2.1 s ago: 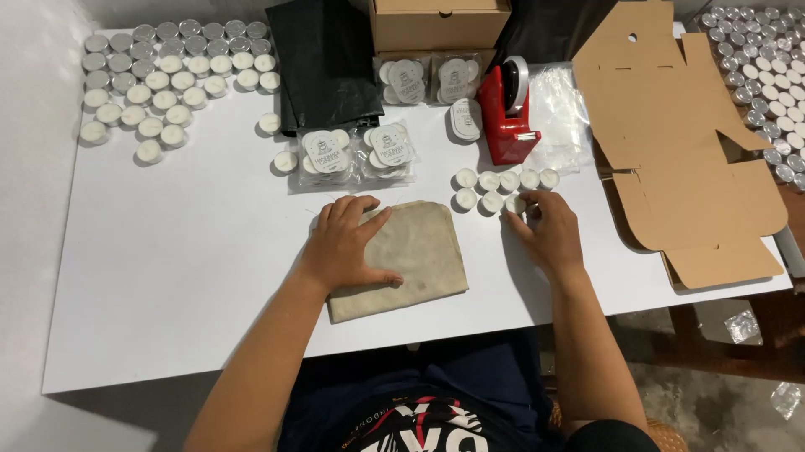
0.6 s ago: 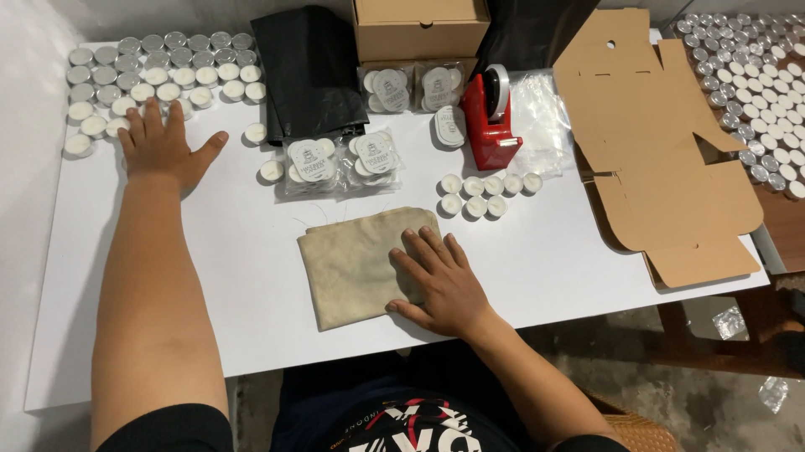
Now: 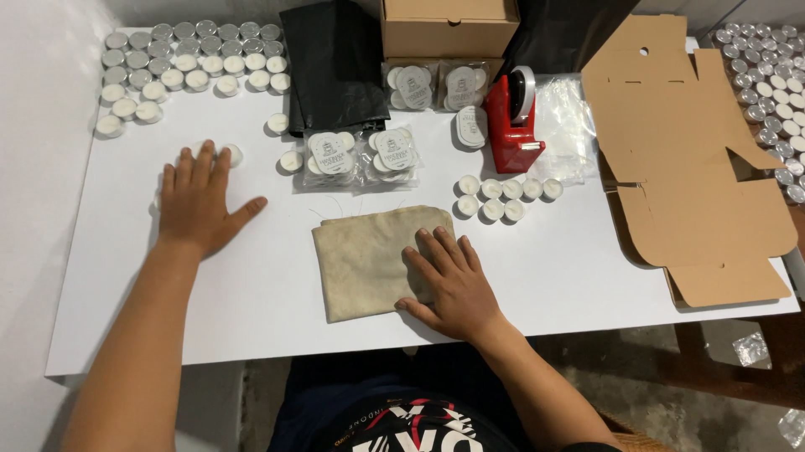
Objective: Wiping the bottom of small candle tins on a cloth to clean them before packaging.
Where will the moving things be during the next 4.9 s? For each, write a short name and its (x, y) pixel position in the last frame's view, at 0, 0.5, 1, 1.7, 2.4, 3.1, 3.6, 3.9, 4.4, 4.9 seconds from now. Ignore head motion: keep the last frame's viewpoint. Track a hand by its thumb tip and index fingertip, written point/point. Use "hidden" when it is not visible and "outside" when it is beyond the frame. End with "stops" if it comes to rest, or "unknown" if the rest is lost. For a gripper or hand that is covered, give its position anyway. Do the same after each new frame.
white tealight candle in metal tin: (231, 156) (296, 246) (298, 248) (391, 255) (390, 254) (388, 254) stops
white tealight candle in metal tin: (160, 201) hidden hidden (225, 279) stops
left hand: (264, 196)/(224, 154) (313, 290)/(293, 244) (308, 260)/(297, 237) (400, 287)/(383, 216) (406, 290)/(384, 218) (402, 292)/(380, 220) (402, 293)/(376, 218) (402, 292)/(376, 218) (398, 291)/(376, 218) (395, 292)/(374, 217)
right hand: (399, 303)/(405, 251) (400, 301)/(407, 251) (399, 302)/(407, 250) (417, 270)/(405, 232) (391, 262)/(387, 242) (386, 269)/(390, 240) (383, 278)/(385, 241) (382, 267)/(390, 243) (378, 267)/(392, 242) (374, 272)/(391, 243)

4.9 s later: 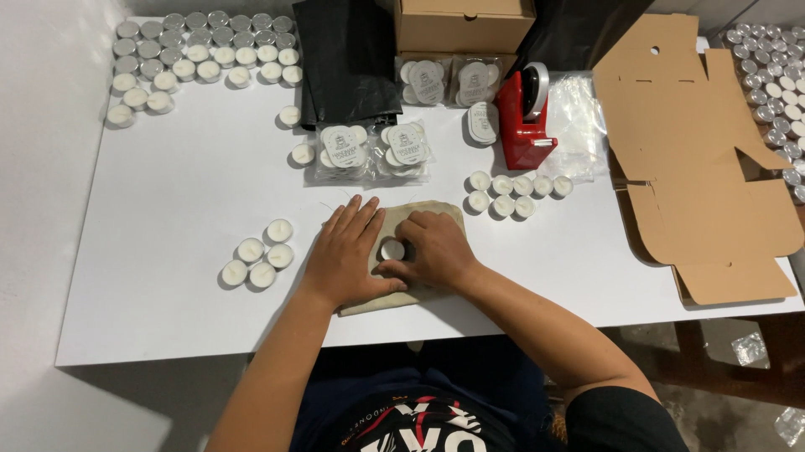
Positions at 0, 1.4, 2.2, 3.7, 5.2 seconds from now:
right hand: (382, 267)/(399, 239) (391, 261)/(391, 235) (393, 252)/(394, 226) (396, 245)/(391, 219) (391, 252)/(391, 227)

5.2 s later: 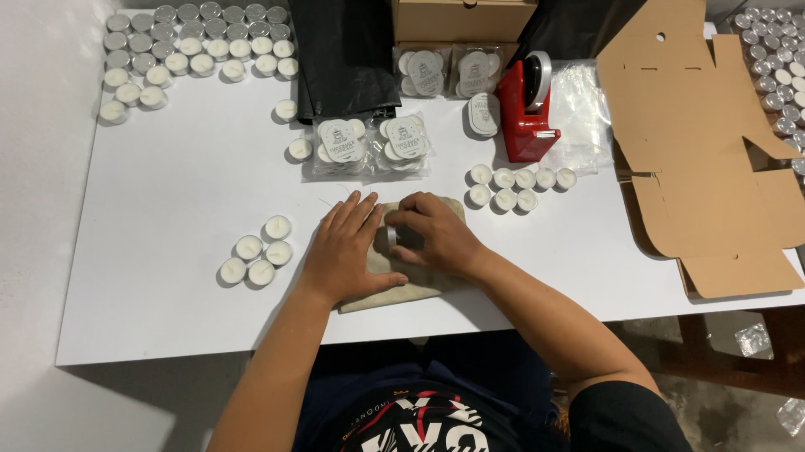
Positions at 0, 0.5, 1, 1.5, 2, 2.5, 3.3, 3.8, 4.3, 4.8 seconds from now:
white tealight candle in metal tin: (392, 236) (393, 231) (395, 233) (393, 234) (394, 243) (396, 250) (396, 230) (395, 251) (397, 253) (554, 194)
right hand: (391, 248)/(391, 223) (391, 242)/(387, 213) (397, 233)/(387, 217) (393, 239)/(386, 216) (390, 253)/(393, 235) (391, 263)/(392, 240) (396, 232)/(390, 211) (391, 264)/(394, 243) (395, 268)/(391, 243) (548, 205)/(558, 179)

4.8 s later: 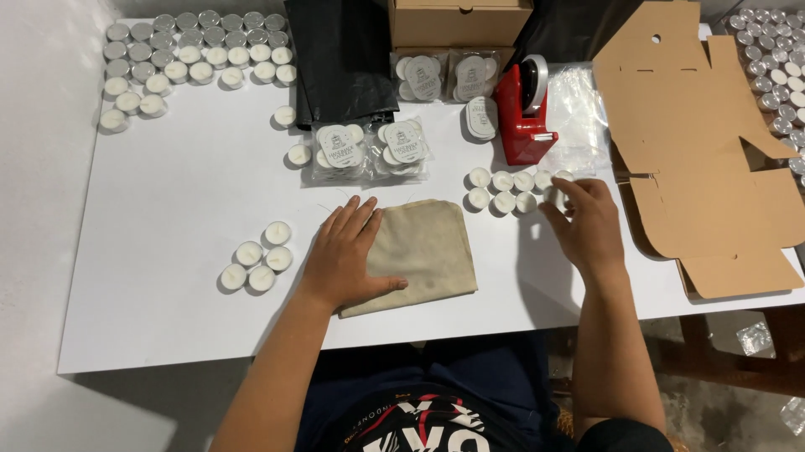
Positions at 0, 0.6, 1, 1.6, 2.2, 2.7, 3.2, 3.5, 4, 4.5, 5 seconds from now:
white tealight candle in metal tin: (279, 257) (279, 257) (279, 262) (370, 256) (405, 242) (401, 237) (403, 241) (400, 258) (396, 239) stops
left hand: (411, 286)/(379, 214) (397, 272)/(369, 212) (285, 270)/(277, 245) (371, 270)/(383, 238) (393, 258)/(396, 211) (413, 278)/(390, 222) stops
right hand: (547, 207)/(556, 182) (540, 220)/(565, 202) (543, 220)/(562, 199) (546, 217)/(569, 193) (409, 255)/(394, 232) (405, 251)/(399, 223) (409, 239)/(398, 229) (397, 273)/(395, 245) (404, 252)/(397, 224) (398, 247)/(396, 219) (400, 243)/(395, 226)

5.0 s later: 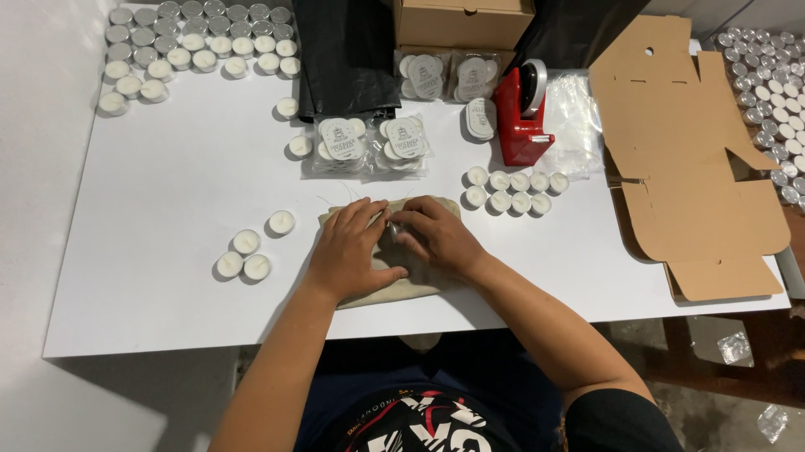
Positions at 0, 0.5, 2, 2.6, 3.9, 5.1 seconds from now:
white tealight candle in metal tin: (395, 231) (400, 235) (399, 253) stops
right hand: (399, 237)/(394, 220) (401, 236)/(397, 221) (392, 265)/(396, 242) (394, 268)/(393, 243) (395, 264)/(400, 247) (396, 259)/(398, 240)

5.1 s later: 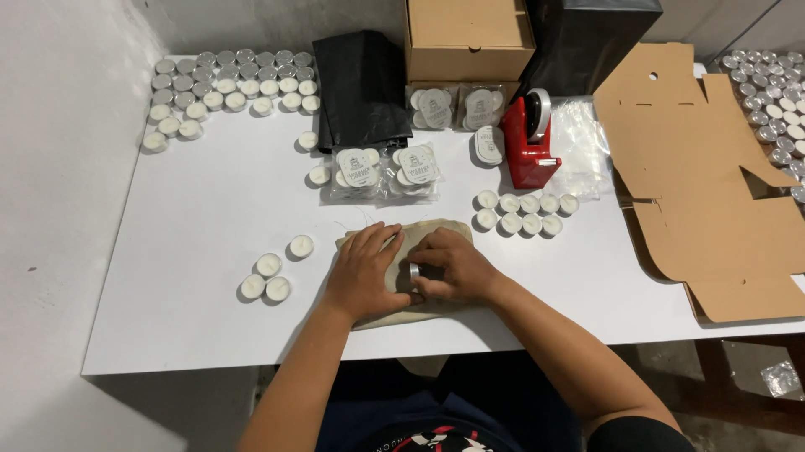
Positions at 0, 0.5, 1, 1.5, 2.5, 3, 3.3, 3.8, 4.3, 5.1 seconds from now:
right hand: (409, 283)/(410, 264) (412, 277)/(412, 260) (412, 289)/(412, 272) (410, 284)/(410, 265) (421, 268)/(413, 250) (427, 274)/(418, 256) (415, 283)/(429, 255) (411, 286)/(429, 256) (409, 283)/(428, 259) (414, 283)/(422, 262)

